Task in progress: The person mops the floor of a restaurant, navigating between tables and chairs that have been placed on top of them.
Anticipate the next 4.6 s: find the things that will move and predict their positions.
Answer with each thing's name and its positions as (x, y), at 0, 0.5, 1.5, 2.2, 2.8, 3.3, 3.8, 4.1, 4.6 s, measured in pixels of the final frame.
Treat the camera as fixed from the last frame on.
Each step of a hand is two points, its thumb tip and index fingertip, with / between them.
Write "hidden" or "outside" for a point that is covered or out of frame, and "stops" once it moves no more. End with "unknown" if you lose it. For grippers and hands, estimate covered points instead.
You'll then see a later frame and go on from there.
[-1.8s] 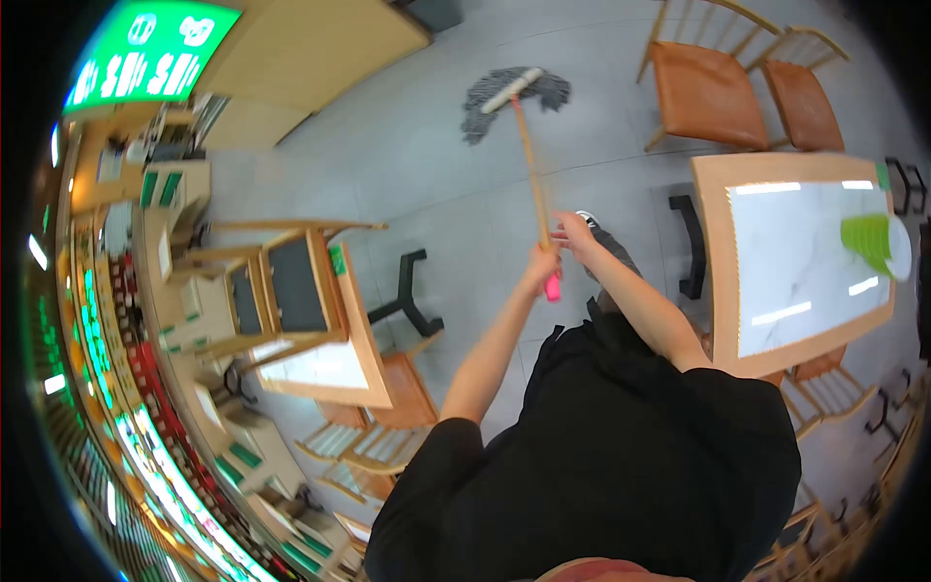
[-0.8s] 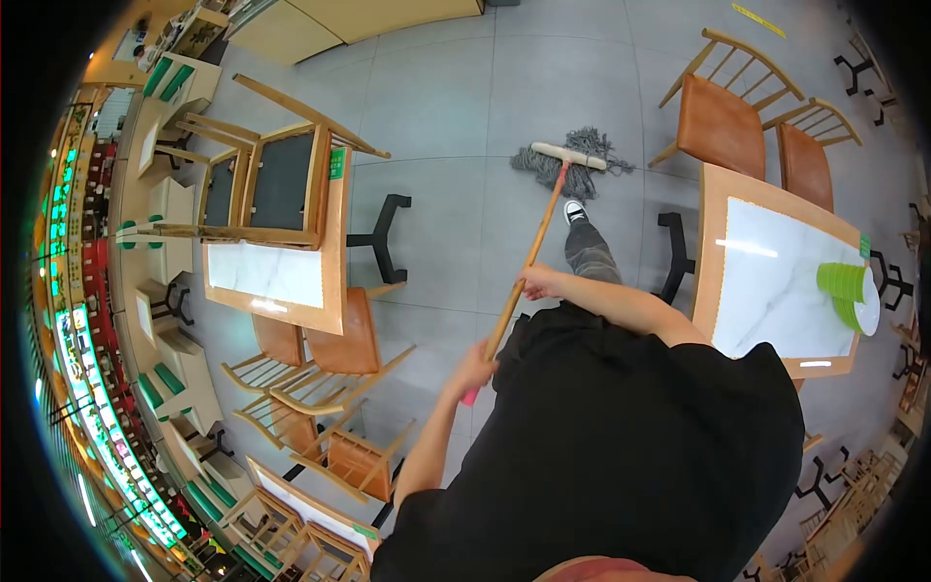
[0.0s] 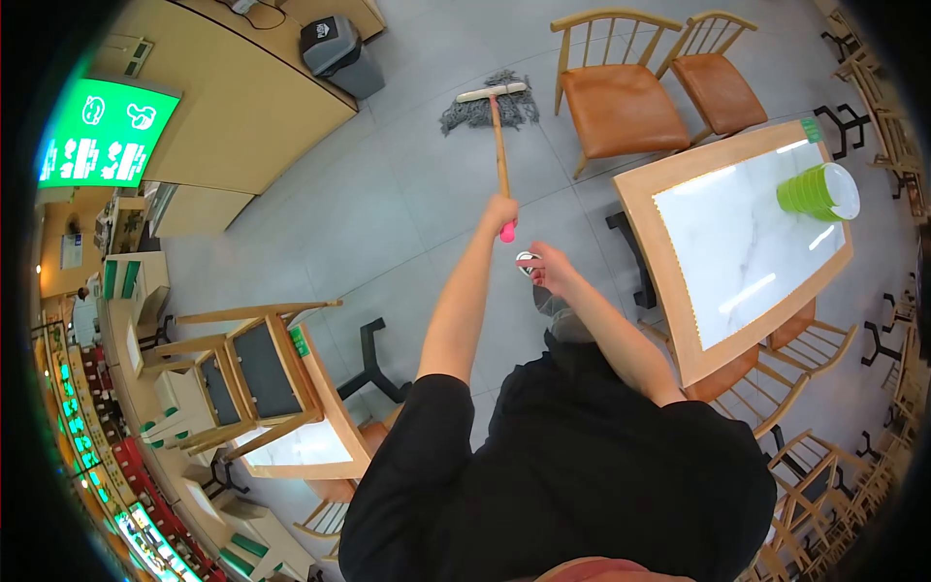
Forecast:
gray string mop with wooden handle: (500, 148) (485, 273) (505, 164) (485, 327) (512, 156) (503, 221) (490, 306) (491, 249) (461, 257)
left hand: (516, 207)/(516, 213) (499, 391)/(491, 377) (516, 229)/(511, 231) (483, 458)/(470, 433) (513, 204)/(510, 206) (506, 313)/(506, 314) (507, 417)/(502, 409) (515, 340)/(512, 330) (466, 350)/(466, 350)
right hand: (536, 243)/(528, 251) (484, 324)/(489, 332) (538, 249)/(532, 258) (470, 346)/(478, 349) (530, 239)/(530, 243) (508, 273)/(502, 280) (486, 358)/(488, 359) (491, 286)/(494, 289) (463, 296)/(464, 298)

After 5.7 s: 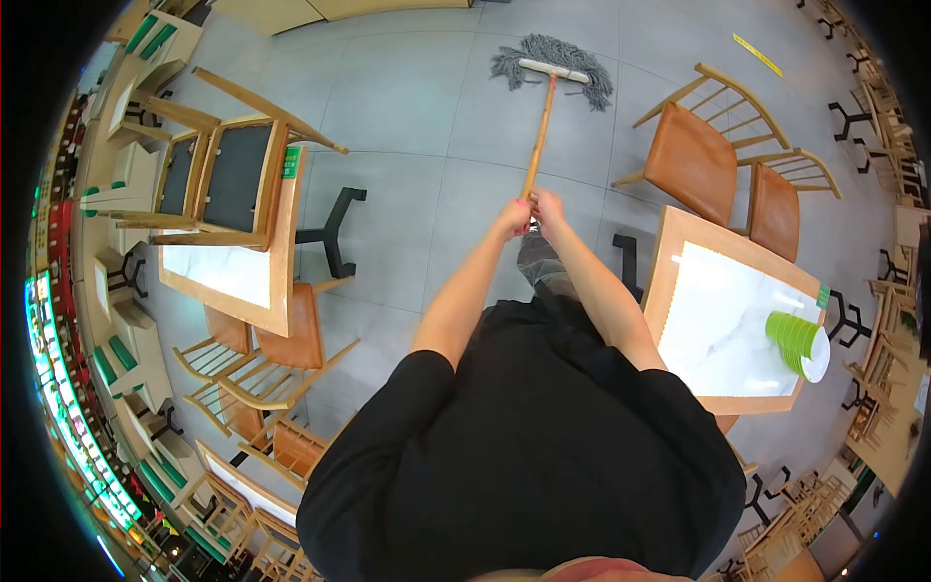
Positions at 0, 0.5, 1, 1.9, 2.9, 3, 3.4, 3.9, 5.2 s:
gray string mop with wooden handle: (541, 137) (492, 242) (476, 275) (541, 181) (581, 140) (589, 131) (537, 208) (508, 242) (471, 274)
left hand: (534, 202)/(535, 212) (451, 364)/(447, 369) (438, 389)/(431, 393) (500, 264)/(488, 276) (552, 192)/(549, 203) (562, 182)/(559, 193) (477, 312)/(466, 320) (452, 338)/(444, 353) (423, 374)/(419, 385)
right hand: (535, 186)/(531, 191) (478, 253)/(481, 256) (465, 294)/(469, 289) (494, 232)/(493, 234) (557, 193)/(541, 202) (569, 192)/(548, 201) (497, 242)/(497, 252) (466, 296)/(477, 298) (439, 316)/(451, 318)

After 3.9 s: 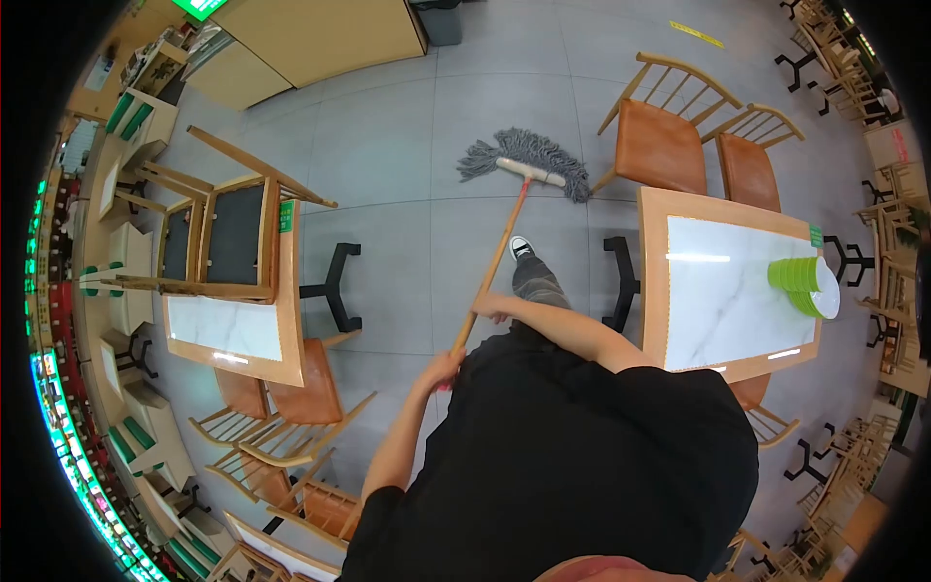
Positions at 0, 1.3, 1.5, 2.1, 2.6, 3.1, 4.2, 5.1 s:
gray string mop with wooden handle: (500, 249) (472, 282) (494, 234) (534, 157) (469, 288) (507, 224) (471, 308) (572, 165)
left hand: (465, 347)/(460, 365) (442, 385)/(440, 399) (465, 319)/(463, 335) (511, 212)/(511, 227) (442, 424)/(441, 417) (509, 314)/(503, 314) (443, 468)/(439, 452) (567, 232)/(561, 228)
right hand: (471, 309)/(482, 311) (449, 333)/(461, 334) (460, 296)/(467, 302) (515, 208)/(509, 217) (448, 336)/(451, 333) (490, 255)/(495, 255) (443, 334)/(453, 338) (556, 200)/(551, 200)

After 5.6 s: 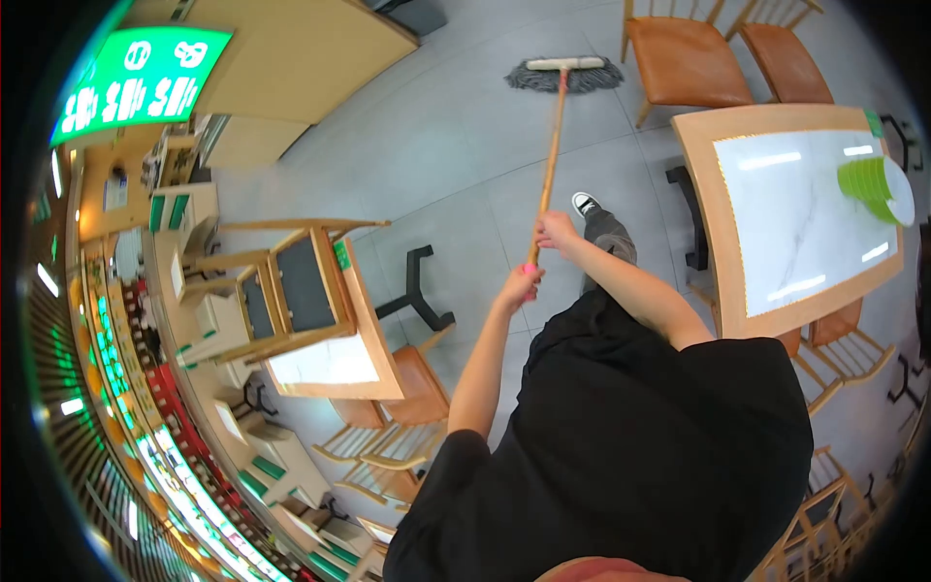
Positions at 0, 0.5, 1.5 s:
gray string mop with wooden handle: (553, 153) (543, 229) (549, 142)
left hand: (542, 270)/(538, 272) (540, 344)/(539, 353) (542, 236)/(541, 246)
right hand: (539, 217)/(537, 218) (531, 277)/(530, 277) (556, 216)/(552, 223)

